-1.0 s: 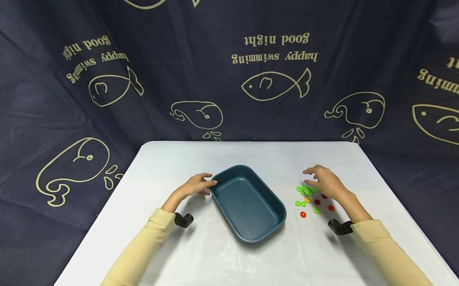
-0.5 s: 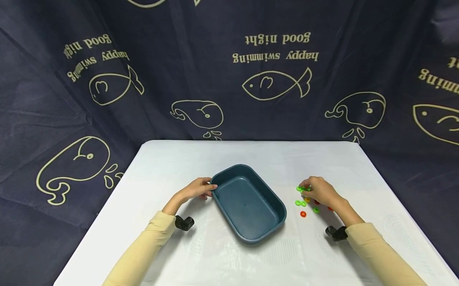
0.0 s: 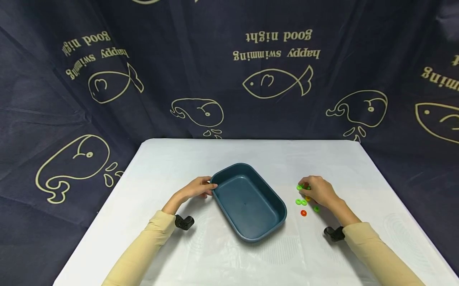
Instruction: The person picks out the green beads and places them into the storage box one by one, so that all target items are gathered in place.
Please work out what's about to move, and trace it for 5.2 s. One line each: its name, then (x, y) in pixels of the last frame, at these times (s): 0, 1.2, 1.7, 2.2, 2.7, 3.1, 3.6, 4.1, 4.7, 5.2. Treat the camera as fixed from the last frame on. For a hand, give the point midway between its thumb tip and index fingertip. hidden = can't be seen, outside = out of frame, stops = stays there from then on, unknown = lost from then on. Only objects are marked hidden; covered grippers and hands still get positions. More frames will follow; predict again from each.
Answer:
green ring bead: (300, 188) (264, 166) (233, 178) (230, 189) stops
right hand: (301, 190) (265, 168) (234, 180) (230, 190) (235, 179) (259, 171) (290, 176) (302, 185) (303, 186) (300, 179)

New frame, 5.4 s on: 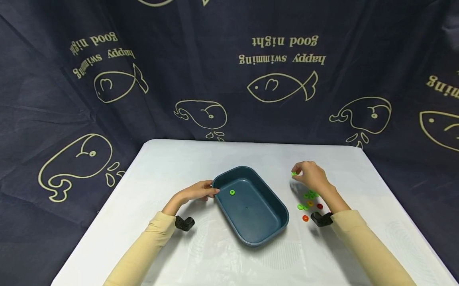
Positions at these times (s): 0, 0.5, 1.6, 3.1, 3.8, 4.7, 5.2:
green ring bead: (294, 174) (257, 171) (242, 187) stops
green ring bead: (319, 189) (319, 189) (319, 189) hidden (318, 189) (312, 179) (285, 169)
right hand: (294, 176) (256, 174) (241, 187) (296, 175) (320, 190) (312, 181) (285, 171)

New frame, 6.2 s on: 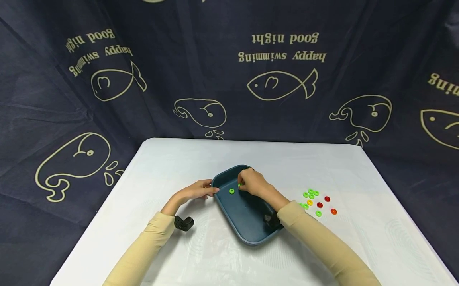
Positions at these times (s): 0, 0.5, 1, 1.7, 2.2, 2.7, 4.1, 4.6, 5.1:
green ring bead: (316, 193) (316, 193) (316, 193) (316, 193) (316, 193) (316, 193) (298, 171) (269, 164) (245, 172)
right hand: (239, 188) (239, 194) (241, 190) (278, 170) (307, 179) (319, 195) (299, 173) (269, 166) (244, 174)

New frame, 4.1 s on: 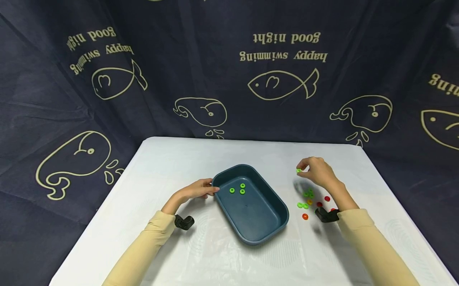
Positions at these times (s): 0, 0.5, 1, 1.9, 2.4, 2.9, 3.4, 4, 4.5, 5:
green ring bead: (298, 171) (270, 163) (245, 171) (235, 186) stops
right hand: (299, 173) (270, 166) (245, 174) (234, 186) (235, 182) (245, 172) (274, 167) (304, 178) (314, 192) (313, 193)

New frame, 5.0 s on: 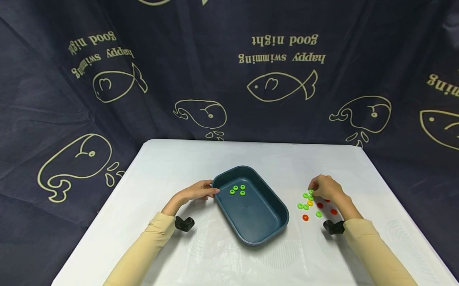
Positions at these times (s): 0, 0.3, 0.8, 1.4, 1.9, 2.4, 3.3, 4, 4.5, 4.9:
green ring bead: (311, 191) (312, 185) (295, 170) (255, 170) (230, 189) (227, 198) stops
right hand: (313, 194) (313, 188) (297, 173) (255, 172) (230, 191) (226, 200) (235, 184) (268, 173) (290, 176) (301, 188)

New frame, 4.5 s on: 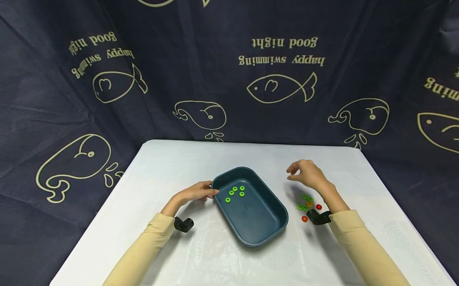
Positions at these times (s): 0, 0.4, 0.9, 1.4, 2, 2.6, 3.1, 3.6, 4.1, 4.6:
green ring bead: (305, 197) (305, 197) (304, 196) (304, 193) (297, 180) (269, 171) (249, 178) (239, 191) (238, 195) (238, 195)
right hand: (289, 177) (300, 189) (304, 200) (305, 196) (297, 181) (269, 173) (247, 180) (237, 193) (237, 193) (241, 187)

